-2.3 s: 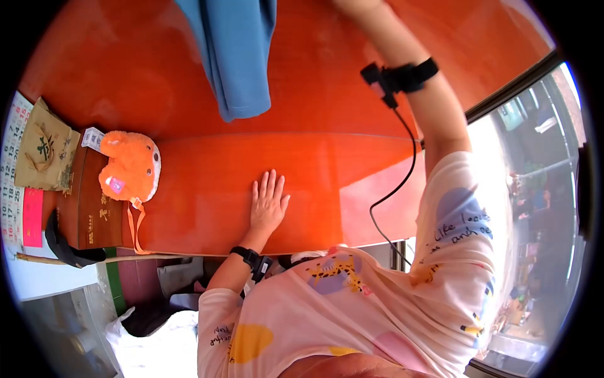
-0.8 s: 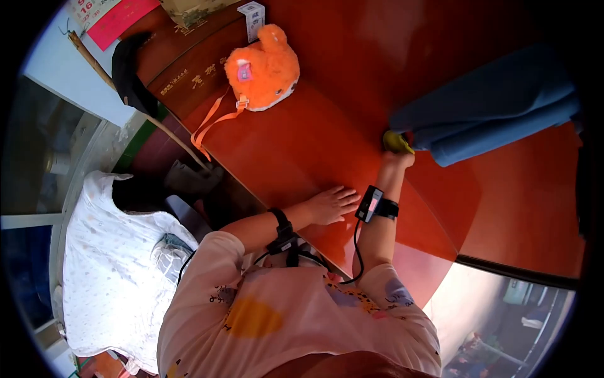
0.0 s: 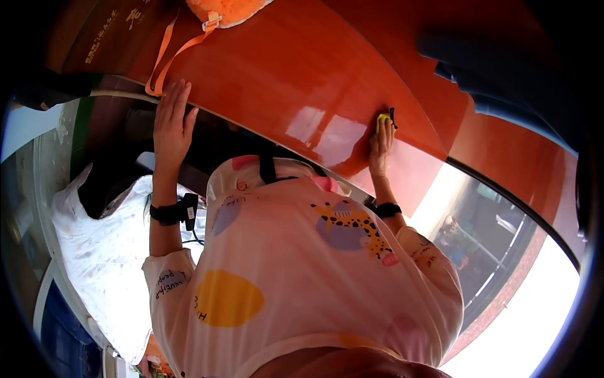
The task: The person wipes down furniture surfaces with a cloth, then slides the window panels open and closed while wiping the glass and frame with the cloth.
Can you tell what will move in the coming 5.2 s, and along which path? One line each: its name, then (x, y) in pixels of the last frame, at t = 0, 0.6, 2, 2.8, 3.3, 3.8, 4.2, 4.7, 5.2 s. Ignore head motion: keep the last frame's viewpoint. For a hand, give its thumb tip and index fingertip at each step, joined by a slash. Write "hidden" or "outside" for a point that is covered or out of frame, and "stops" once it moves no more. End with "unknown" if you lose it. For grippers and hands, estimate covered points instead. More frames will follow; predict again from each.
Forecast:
yellow cloth with black trim: (385, 121) (234, 70) (430, 191) (324, 118) (129, 101) hidden hidden hidden (77, 40)
left hand: (198, 106)/(193, 83) (183, 131)/(173, 107) (347, 127)/(360, 101) (333, 138)/(331, 110) (138, 107)/(110, 94) unknown
right hand: (376, 136)/(383, 120) (235, 96)/(225, 78) (427, 197)/(431, 191) (336, 111)/(323, 100) (336, 100)/(324, 77) (330, 97)/(319, 87) (338, 105)/(328, 97) (345, 103)/(335, 97) (334, 94)/(327, 86)

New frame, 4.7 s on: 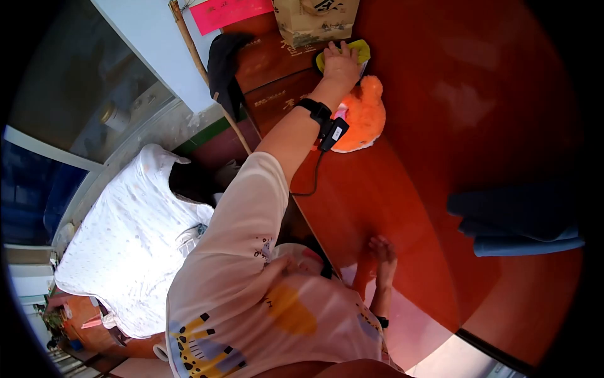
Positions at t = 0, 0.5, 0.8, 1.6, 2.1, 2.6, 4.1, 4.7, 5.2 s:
yellow cloth with black trim: (344, 56) (264, 88) (291, 98) (256, 125) (254, 132) (270, 151) (221, 142) (238, 127) (211, 160)
left hand: (359, 66)/(352, 46) (260, 101)/(275, 81) (285, 109)/(302, 93) (260, 134)/(275, 120) (251, 131)/(246, 123) (260, 159)/(261, 140) (230, 132)/(225, 132) (235, 128)/(239, 125) (215, 162)/(213, 156)
right hand: (384, 243)/(380, 237) (379, 232)/(377, 225) (384, 240)/(382, 233) (372, 240)/(370, 234) (358, 237)/(356, 230) (358, 244)/(355, 238) (365, 244)/(380, 236) stops

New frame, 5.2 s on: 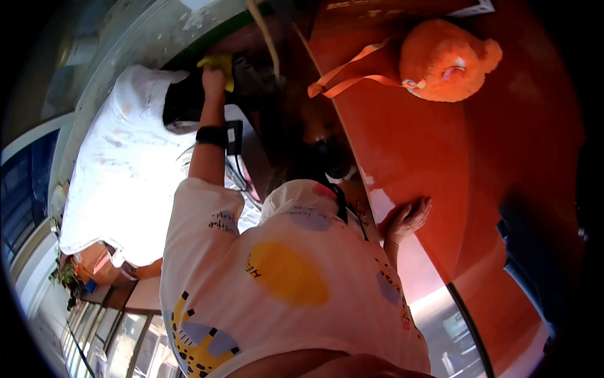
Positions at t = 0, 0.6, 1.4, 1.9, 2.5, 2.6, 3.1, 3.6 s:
yellow cloth with black trim: (219, 69) (427, 224) (428, 272) (413, 294) (383, 328) (377, 344) outside outside
left hand: (225, 71)/(221, 62) (426, 220)/(430, 207) (443, 266)/(442, 260) (426, 299)/(425, 296) (390, 342)/(394, 337) (399, 338)/(404, 335) (400, 290)/(413, 293) (398, 292)/(409, 293)
right hand: (410, 203)/(425, 197) (429, 242)/(431, 223) (427, 292)/(437, 290) (414, 300)/(414, 287) (387, 326)/(391, 319) (376, 350)/(380, 346) outside outside

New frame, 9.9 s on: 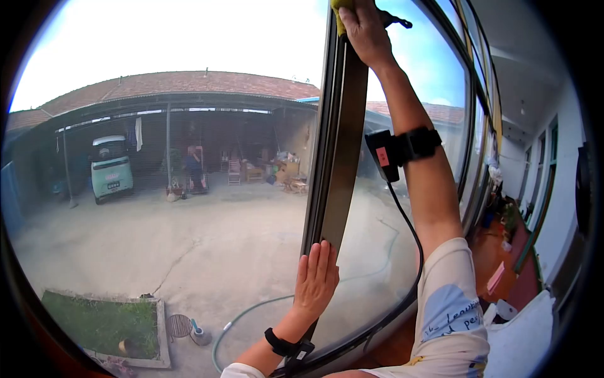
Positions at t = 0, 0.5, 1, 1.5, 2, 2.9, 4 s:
yellow cloth with black trim: (347, 13) (355, 76) (354, 195) (347, 265) (396, 100) (446, 160) hidden
left hand: (334, 268)/(330, 246) (333, 268)/(331, 246) (328, 272)/(322, 251) (332, 277)/(327, 252) (373, 134)/(383, 96) (337, 121)/(356, 97) (362, 125)/(361, 89)
right hand: (343, 15)/outside (343, 93)/(355, 54) (368, 19)/(370, 1) (345, 278)/(339, 266) (400, 88)/(420, 73) (441, 158)/(447, 153) (458, 143)/(462, 138)

